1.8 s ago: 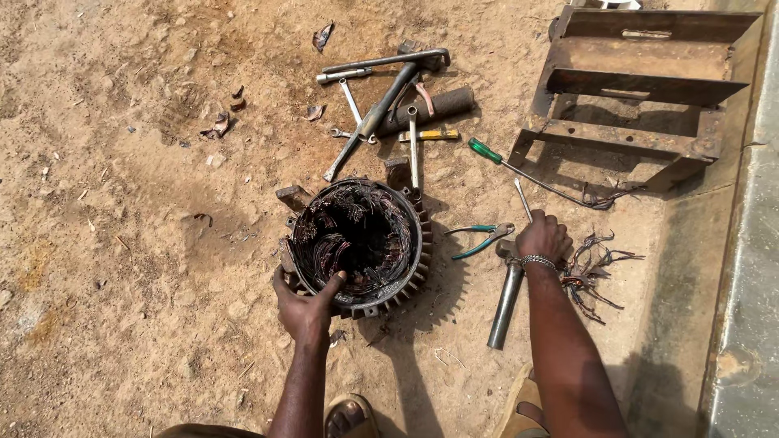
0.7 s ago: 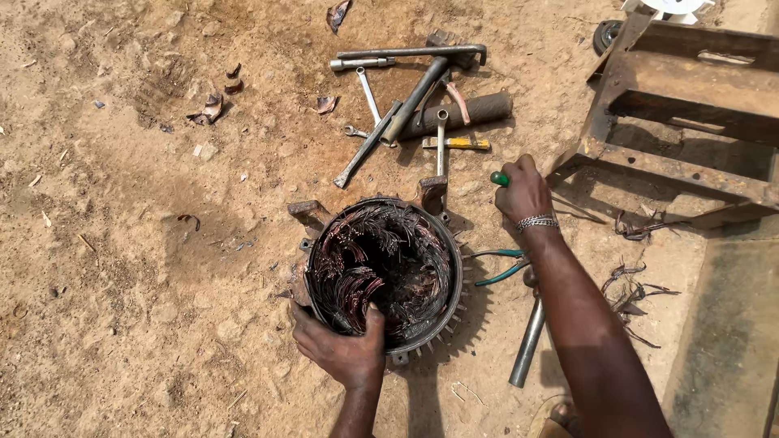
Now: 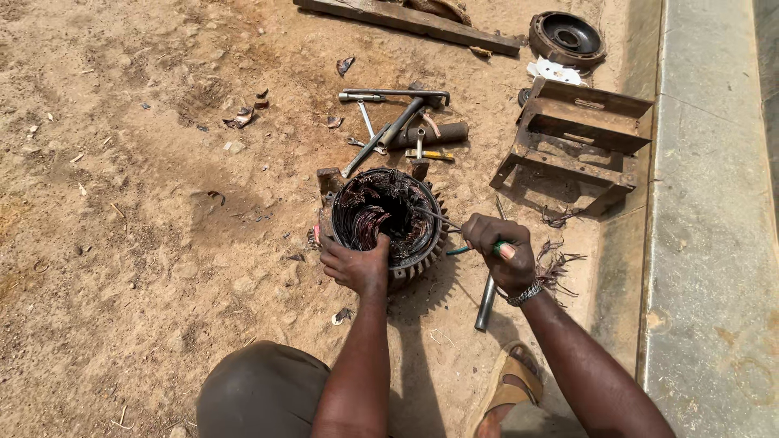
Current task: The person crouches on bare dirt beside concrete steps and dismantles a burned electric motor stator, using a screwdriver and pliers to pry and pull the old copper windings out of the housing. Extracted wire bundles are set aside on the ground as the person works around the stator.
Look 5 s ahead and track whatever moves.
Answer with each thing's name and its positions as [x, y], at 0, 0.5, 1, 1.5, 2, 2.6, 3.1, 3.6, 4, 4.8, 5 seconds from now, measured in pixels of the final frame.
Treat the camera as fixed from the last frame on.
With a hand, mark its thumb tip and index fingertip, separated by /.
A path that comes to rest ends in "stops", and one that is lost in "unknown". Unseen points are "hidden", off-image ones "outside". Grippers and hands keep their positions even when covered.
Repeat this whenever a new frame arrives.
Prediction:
green-handled screwdriver: [463, 231] [404, 264] [490, 251] [518, 241] [488, 283] [451, 282] [476, 290] [473, 286] [458, 290] [450, 245] [444, 228]
right hand: [506, 251]/[491, 257] [385, 337]/[391, 327] [561, 236]/[543, 263] [546, 249]/[543, 244] [524, 322]/[502, 287] [459, 331]/[459, 286] [511, 335]/[487, 289] [497, 327]/[478, 279] [475, 334]/[465, 292] [499, 262]/[489, 264] [457, 210]/[456, 236]

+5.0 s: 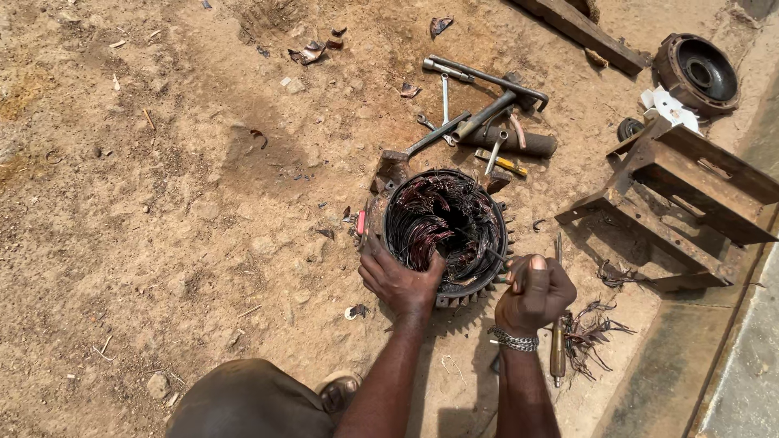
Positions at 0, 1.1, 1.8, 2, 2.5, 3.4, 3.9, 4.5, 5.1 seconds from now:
green-handled screwdriver: [511, 262] [633, 286] [706, 285] [622, 266] [612, 272] [643, 291] [623, 291] [584, 271] [526, 271]
finned motor stator housing: [443, 235] [428, 229] [413, 227] [412, 227] [421, 229] [431, 227] stops
left hand: [435, 256]/[364, 235] [417, 250]/[352, 226] [400, 246]/[335, 224] [398, 245]/[336, 224] [406, 248]/[344, 227] [420, 245]/[352, 226] stops
right hand: [542, 254]/[529, 281] [700, 332]/[654, 343] [683, 288]/[639, 305] [686, 279]/[650, 292] [624, 303]/[591, 312] [739, 325]/[680, 330] [683, 319]/[645, 328] [623, 267]/[591, 286] [537, 266]/[524, 286]

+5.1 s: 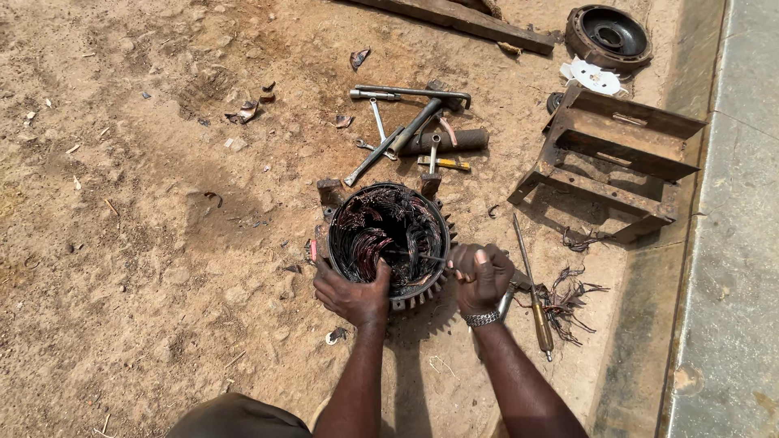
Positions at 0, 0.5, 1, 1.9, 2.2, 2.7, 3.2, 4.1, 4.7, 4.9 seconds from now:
green-handled screwdriver: [444, 262] [413, 253] [418, 281] [511, 307] [504, 289] stops
teal-handled pliers: [482, 259] [482, 259] [482, 259] [482, 259] [482, 259] [482, 259] [489, 259] [492, 279] [476, 249] [457, 252]
left hand: [382, 261]/[313, 259] [383, 264]/[314, 260] [388, 257]/[317, 258] [350, 258]/[312, 261] [346, 264]/[309, 265] [338, 247]/[300, 240] [338, 252]/[304, 247] [461, 262]/[465, 214] [451, 181]/[446, 165] [449, 192]/[443, 183]
right hand: [480, 253]/[475, 275] [415, 241]/[423, 267] [410, 315]/[417, 335] [483, 295]/[485, 294] [440, 201]/[431, 195] [439, 221]/[434, 209] [473, 279]/[461, 245] [497, 257]/[508, 237] [488, 254]/[488, 247] [466, 261]/[468, 255]

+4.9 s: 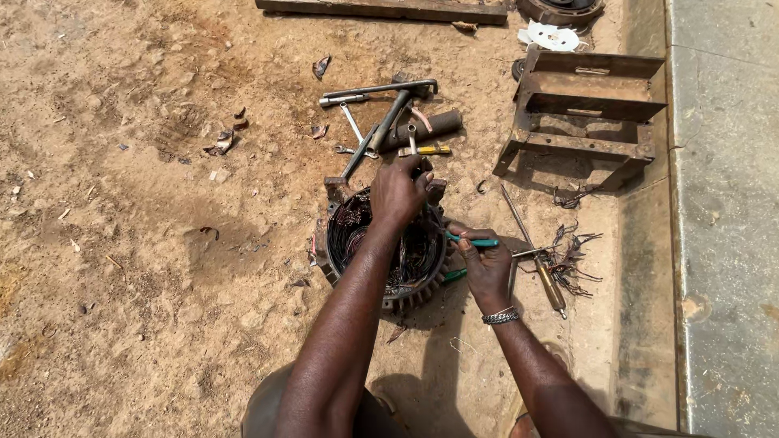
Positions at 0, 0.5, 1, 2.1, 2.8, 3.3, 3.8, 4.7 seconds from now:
green-handled screwdriver: [511, 257] [511, 257] [511, 257] [508, 258] [480, 190] [434, 239] [327, 265] [377, 286]
teal-handled pliers: [448, 232] [439, 227] [450, 217] [311, 178] [173, 210] [176, 205] [176, 199] [163, 199]
left hand: [430, 178]/[423, 170] [426, 183]/[423, 158] [449, 158]/[446, 143] [303, 136]/[282, 131] [157, 169]/[128, 169] [161, 168]/[132, 165] [153, 163]/[125, 160] [140, 172]/[110, 167]
right hand: [461, 240]/[462, 234] [449, 230]/[450, 229] [462, 218]/[461, 214] [539, 268]/[542, 274] [501, 246]/[485, 250] [444, 267]/[434, 276] [376, 303]/[379, 310] [393, 307]/[401, 288]

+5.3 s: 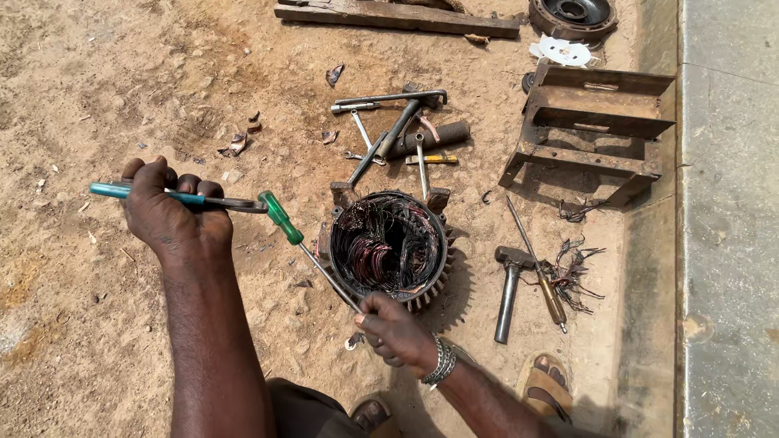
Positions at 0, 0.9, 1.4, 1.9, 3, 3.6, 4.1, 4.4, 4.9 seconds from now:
green-handled screwdriver: [314, 259] [613, 253] [632, 221] [545, 261] stops
teal-handled pliers: [183, 198] [180, 195] [216, 189] [287, 180] [440, 222] [427, 229] [425, 230] [422, 231] [430, 205]
left hand: [162, 172]/[134, 168] [154, 163]/[129, 167] [188, 158]/[164, 161] [276, 141]/[262, 140] [417, 160]/[418, 150] [412, 183]/[406, 173] [409, 180]/[403, 174] [406, 183]/[400, 175] [431, 190]/[398, 163]
right hand: [374, 305]/[377, 311] [549, 248]/[528, 266] [588, 231]/[563, 237] [544, 258]/[571, 251] [482, 234]/[479, 230] [452, 220]/[451, 224] [445, 212]/[444, 221] [442, 213]/[444, 220] [427, 208]/[429, 205]

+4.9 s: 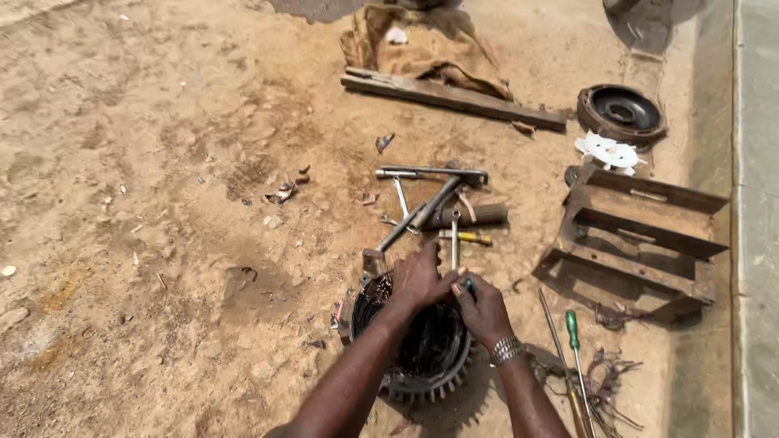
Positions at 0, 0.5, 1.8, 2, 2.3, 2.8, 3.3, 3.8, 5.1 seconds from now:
teal-handled pliers: [460, 287] [430, 272] [454, 293] [459, 287] [526, 307] [521, 319] [505, 318] [490, 310] [459, 332]
left hand: [463, 272]/[434, 238] [456, 298]/[420, 247] [472, 309]/[447, 267] [472, 303]/[440, 249] [417, 314]/[414, 310] [410, 322]/[395, 303] [406, 308]/[399, 302] [385, 344]/[389, 342] [442, 274]/[443, 256]
right hand: [457, 289]/[459, 286] [414, 286]/[427, 243] [441, 263]/[433, 278] [452, 266]/[454, 276] [564, 267]/[561, 281] [553, 277]/[551, 290] [535, 275]/[534, 286] [520, 270]/[517, 280] [484, 347]/[486, 325]

